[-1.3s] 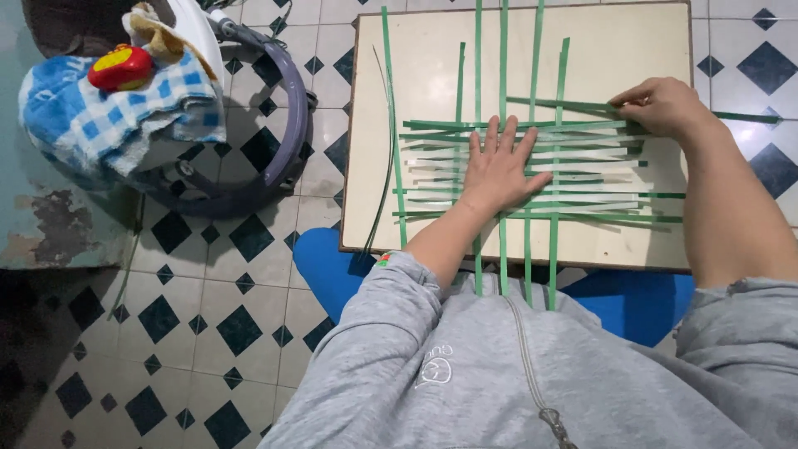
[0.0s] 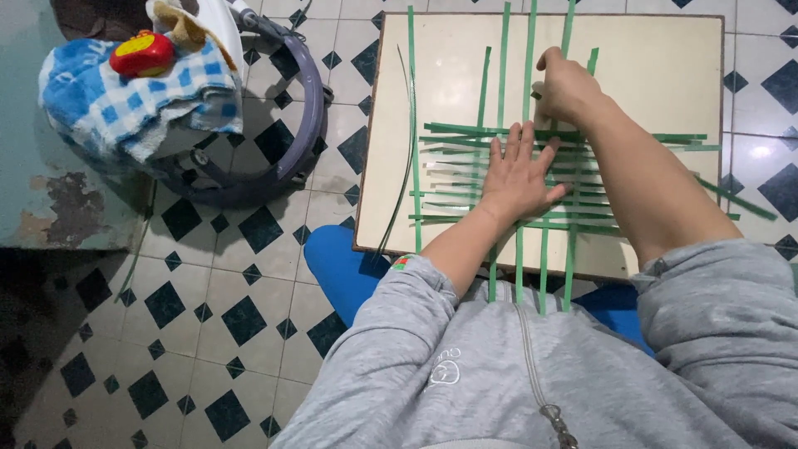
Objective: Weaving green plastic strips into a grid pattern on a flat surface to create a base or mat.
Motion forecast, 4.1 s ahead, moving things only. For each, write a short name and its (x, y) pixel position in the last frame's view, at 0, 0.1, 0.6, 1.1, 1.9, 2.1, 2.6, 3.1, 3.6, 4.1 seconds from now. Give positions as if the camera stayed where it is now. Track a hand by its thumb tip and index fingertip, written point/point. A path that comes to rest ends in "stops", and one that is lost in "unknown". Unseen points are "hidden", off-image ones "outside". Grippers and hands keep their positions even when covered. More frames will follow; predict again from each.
dark green plastic strip: (661, 153) (658, 142) (664, 125) (640, 105) (630, 122) (631, 121) (630, 124) (634, 122) (638, 132) (627, 149)
right hand: (544, 123)/(544, 69) (542, 123)/(544, 69) (536, 119)/(532, 78) (522, 117)/(507, 78) (620, 119)/(614, 110) (615, 121)/(607, 116) (619, 124)/(608, 125) (579, 112)/(574, 103) (512, 108)/(509, 111) (520, 78)/(517, 84)

